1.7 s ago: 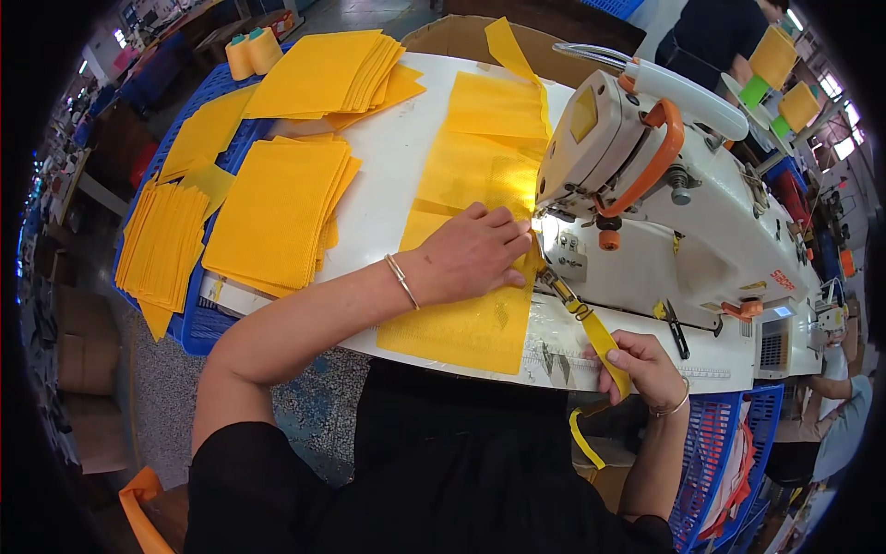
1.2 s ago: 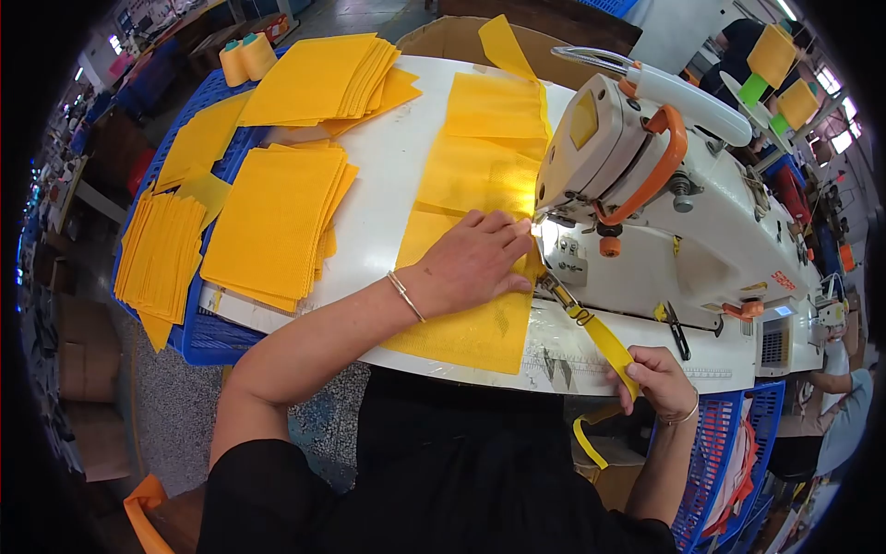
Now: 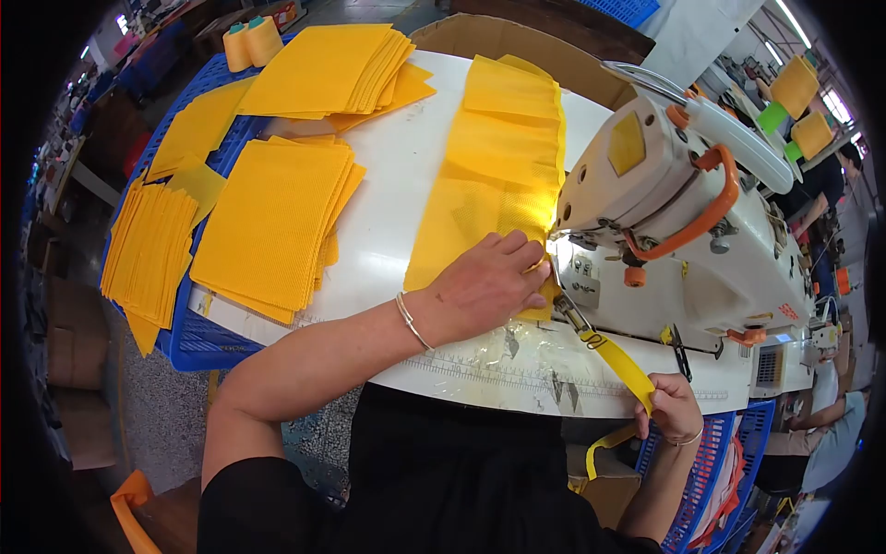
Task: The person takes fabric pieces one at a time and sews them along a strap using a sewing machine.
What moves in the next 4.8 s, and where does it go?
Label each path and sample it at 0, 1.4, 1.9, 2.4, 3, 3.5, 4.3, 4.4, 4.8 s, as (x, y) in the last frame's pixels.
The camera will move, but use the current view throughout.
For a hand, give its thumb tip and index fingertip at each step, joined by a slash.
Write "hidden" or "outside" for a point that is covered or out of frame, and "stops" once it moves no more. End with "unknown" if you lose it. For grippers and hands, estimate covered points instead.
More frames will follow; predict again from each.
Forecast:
yellow binding strap: (626, 368) (618, 368) (591, 449) (591, 449) (591, 449) (601, 411) (617, 377) stops
yellow mesh fabric piece: (483, 247) (494, 183) (495, 194) (495, 194) (495, 194) (495, 194) (495, 194) (495, 194) (503, 184)
yellow mesh fabric piece: (273, 222) (273, 222) (273, 222) (269, 230) (133, 174) (455, 327) (474, 317) (474, 317) (478, 300)
yellow mesh fabric piece: (501, 147) (505, 109) (519, 111) stops
left hand: (536, 291)/(543, 268) (533, 285)/(533, 257) (380, 243)/(393, 204) (296, 219)/(296, 209) (161, 147)/(165, 121) (510, 318)/(508, 295) (531, 308)/(537, 267) (532, 308)/(538, 267) (540, 302)/(541, 266)
right hand: (649, 395)/(638, 406) (647, 391)/(639, 398) (705, 495)/(702, 477) (709, 533)/(707, 530) (309, 265)/(280, 238) (600, 388)/(622, 356) (624, 380)/(608, 385) (626, 381)/(610, 387) (638, 385)/(626, 403)

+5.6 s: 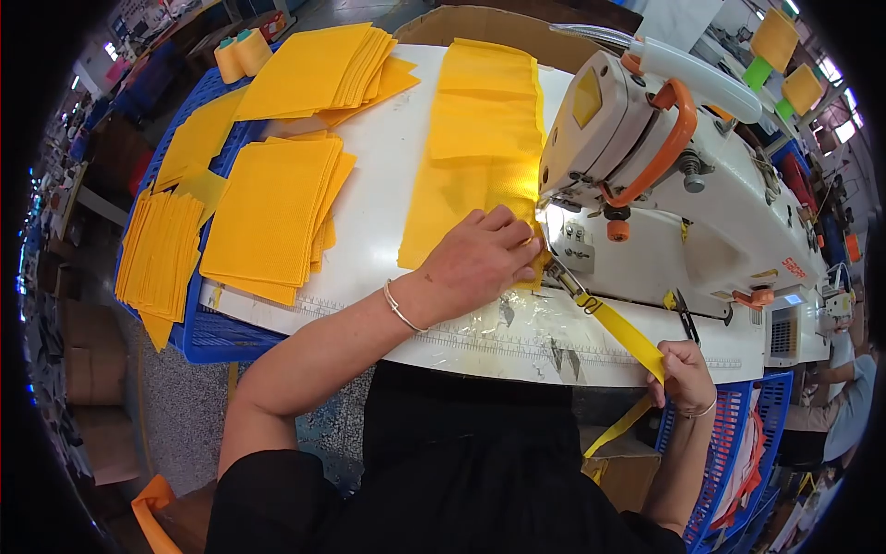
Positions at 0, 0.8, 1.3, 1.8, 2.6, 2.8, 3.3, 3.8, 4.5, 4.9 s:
yellow binding strap: (629, 337) (626, 337) (621, 333) (587, 355) (587, 355) (587, 355) (615, 334) (619, 335) (628, 338) (630, 337)
yellow mesh fabric piece: (485, 125) (491, 109) (490, 97) (490, 97) (490, 97) (490, 97) (490, 97) (490, 97) (509, 83) (510, 78)
yellow mesh fabric piece: (471, 222) (478, 182) (480, 171) (480, 171) (480, 171) (480, 171) (480, 171) (480, 171) (490, 141) (492, 132)
yellow mesh fabric piece: (270, 209) (270, 209) (270, 209) (266, 216) (414, 293) (451, 298) (460, 293) (463, 281) (475, 247) (472, 224)
yellow mesh fabric piece: hidden hidden hidden hidden (274, 291) (336, 244) (336, 244) (336, 244) (336, 244) (360, 195)
yellow mesh fabric piece: (490, 69) (485, 60) (461, 52) (461, 52) hidden hidden hidden hidden hidden hidden
left hand: (530, 269)/(531, 247) (527, 263)/(530, 236) (494, 249)/(496, 211) (275, 201)/(275, 198) (464, 280)/(461, 265) (499, 288)/(499, 260) (521, 284)/(523, 243) (528, 277)/(530, 232) (529, 271)/(533, 240) (522, 267)/(531, 244)
right hand: (662, 355)/(655, 375) (657, 357)/(652, 374) (652, 360)/(650, 374) (427, 302)/(404, 267) (440, 421)/(424, 409) (597, 358)/(604, 336) (624, 351)/(610, 352) (640, 347)/(628, 361) (657, 359)/(647, 378) (662, 358)/(652, 378)

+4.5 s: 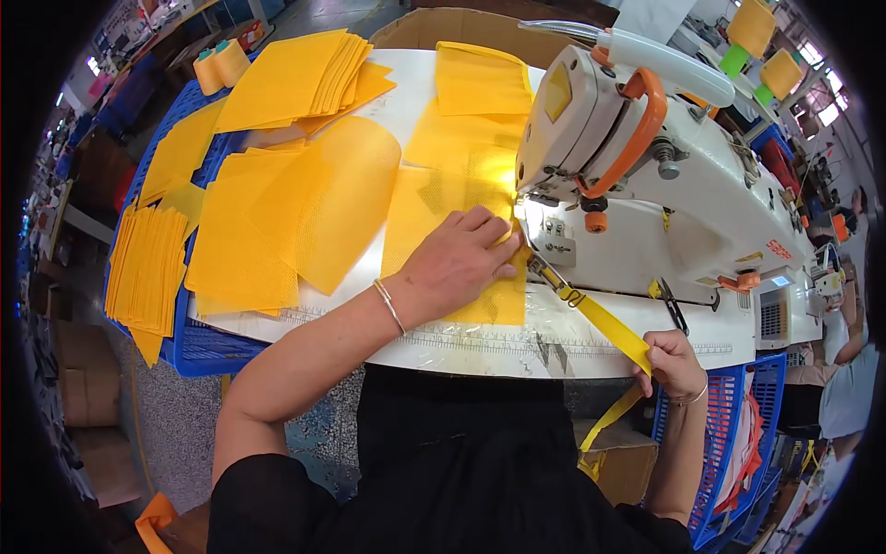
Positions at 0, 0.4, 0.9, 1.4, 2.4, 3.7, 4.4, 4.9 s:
yellow binding strap: (613, 328) (615, 328) (617, 329) (614, 327) (594, 346) (588, 335) (604, 324) (607, 326)
yellow mesh fabric piece: (483, 83) (485, 78) (489, 69) (493, 63) hidden hidden hidden hidden
yellow mesh fabric piece: (467, 141) (468, 132) (474, 118) (480, 105) (488, 70) stops
yellow mesh fabric piece: (454, 247) (451, 224) (450, 193) (449, 174) (455, 158) stops
yellow mesh fabric piece: (346, 198) (339, 199) (344, 186) (347, 174) (326, 84) (427, 299) (441, 288) (448, 284)
left hand: (511, 267)/(512, 237) (503, 264)/(511, 241) (499, 265)/(508, 242) (503, 259)/(511, 231) (267, 104)/(281, 75) (484, 275)/(496, 235) (500, 263)/(508, 233) (506, 260)/(507, 228)
right hand: (645, 347)/(636, 367) (650, 346)/(641, 367) (651, 349)/(643, 366) (649, 347)/(641, 364) (626, 366)/(625, 359) (583, 367)/(577, 346) (619, 346)/(608, 352) (632, 342)/(620, 356)

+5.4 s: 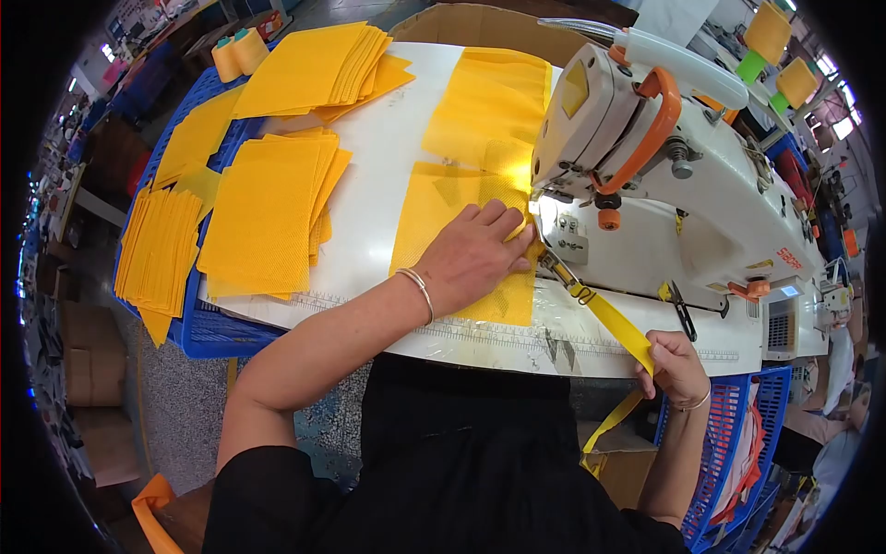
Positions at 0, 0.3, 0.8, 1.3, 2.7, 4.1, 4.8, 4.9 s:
yellow binding strap: (620, 327) (620, 326) (621, 326) (621, 325) (559, 433) (604, 319) stops
yellow mesh fabric piece: (486, 118) (492, 103) (498, 94) (504, 82) (509, 73) stops
yellow mesh fabric piece: (465, 245) (463, 225) (465, 193) (468, 165) (476, 148) stops
yellow mesh fabric piece: (264, 212) (264, 212) (264, 212) (264, 212) (254, 227) (435, 281) stops
left hand: (524, 261)/(522, 231) (525, 258)/(524, 230) (522, 259)/(521, 239) (520, 251)/(522, 229) (264, 213)/(262, 207) (495, 259)/(504, 231) (500, 252)/(504, 237) (502, 252)/(506, 236)
right hand: (649, 343)/(639, 366) (650, 343)/(641, 365) (651, 343)/(642, 366) (649, 345)/(641, 364) (355, 247)/(324, 225) (610, 339)/(599, 338) (613, 341)/(606, 350) (613, 343)/(607, 351)

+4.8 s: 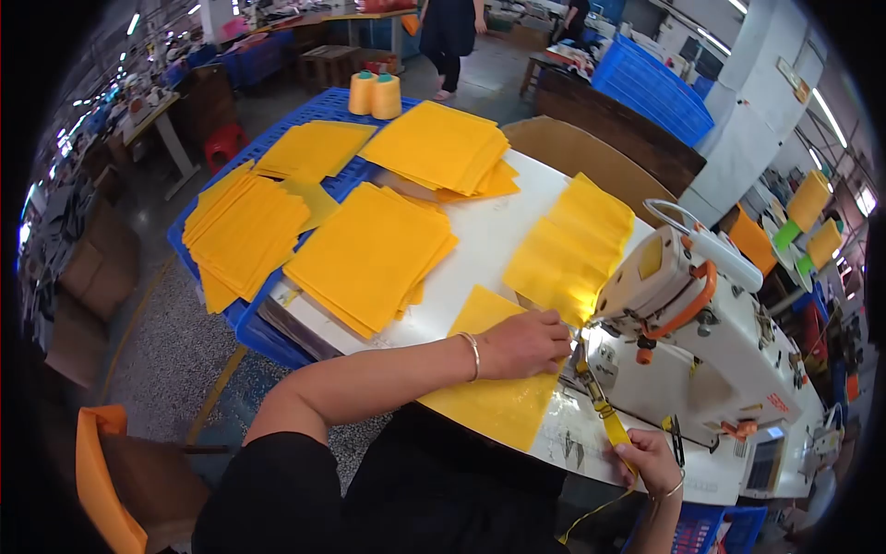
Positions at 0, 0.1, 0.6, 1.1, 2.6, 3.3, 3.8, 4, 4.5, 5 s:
yellow binding strap: (616, 431) (616, 432) (616, 430) (618, 433) (627, 437) (628, 436) (628, 435) (627, 435) (623, 433) (597, 448)
yellow mesh fabric piece: (594, 211) (594, 211) (594, 211) (594, 211) (596, 207) (598, 199) stops
yellow mesh fabric piece: (558, 271) (558, 271) (558, 271) (558, 271) (565, 262) (574, 242) hidden hidden hidden hidden
yellow mesh fabric piece: (496, 367) (494, 368) (497, 369) (502, 374) (525, 348) (537, 308) (551, 274) (555, 269) (558, 261) (558, 261)
left hand: (552, 361)/(559, 350) (553, 361)/(560, 350) (538, 371)/(556, 344) (548, 382)/(567, 349) (565, 372)/(578, 353) (559, 373)/(576, 355) (563, 368)/(577, 351) (565, 368)/(575, 349) (562, 370)/(572, 349) (395, 259)/(396, 251)
right hand: (618, 449)/(610, 457) (617, 451)/(610, 457) (619, 450)/(612, 454) (616, 449)/(611, 452) (638, 451)/(632, 464) (645, 448)/(632, 463) (642, 450)/(632, 463) (643, 447)/(630, 462) (640, 451)/(634, 462) (622, 426)/(626, 424)

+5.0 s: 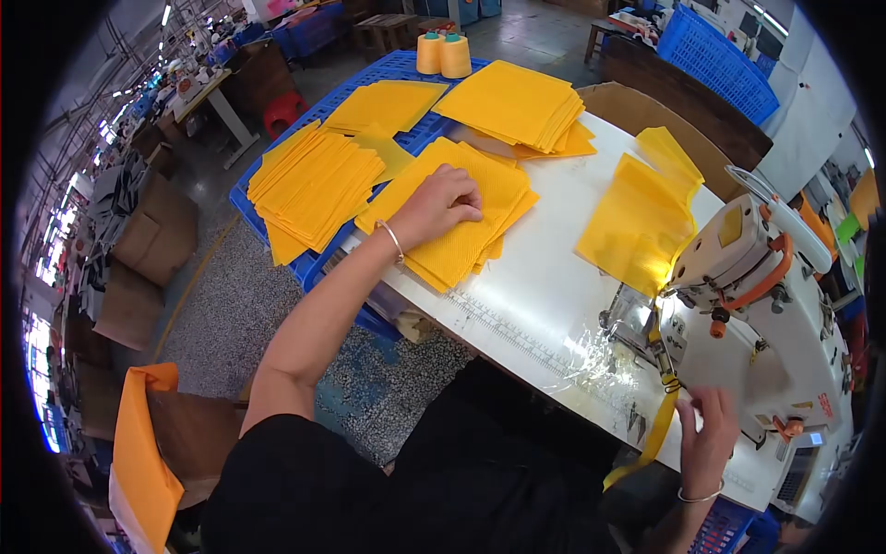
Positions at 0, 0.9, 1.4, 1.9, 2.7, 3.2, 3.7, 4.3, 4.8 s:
yellow binding strap: (660, 424) (660, 424) (682, 413) stops
yellow mesh fabric piece: (634, 226) (634, 226) (634, 226) (634, 226) (644, 217) (654, 201) (664, 192) (676, 176) (684, 166)
yellow mesh fabric piece: (440, 211) (569, 326) (584, 332) (590, 331) (603, 316) (616, 294) (627, 271) (641, 241) (647, 230)
left hand: (475, 212)/(475, 204) (613, 333)/(611, 317) (630, 341)/(643, 310) (641, 333)/(652, 303) (641, 334)/(647, 317) (643, 339)/(646, 323) (641, 337)/(651, 325) (641, 333)/(648, 318) (640, 330)/(652, 312)
right hand: (688, 402)/(692, 400) (545, 441)/(540, 428) (682, 428)/(674, 426) (683, 426)/(673, 429) (697, 435)/(686, 447) (703, 436)/(687, 450) unknown

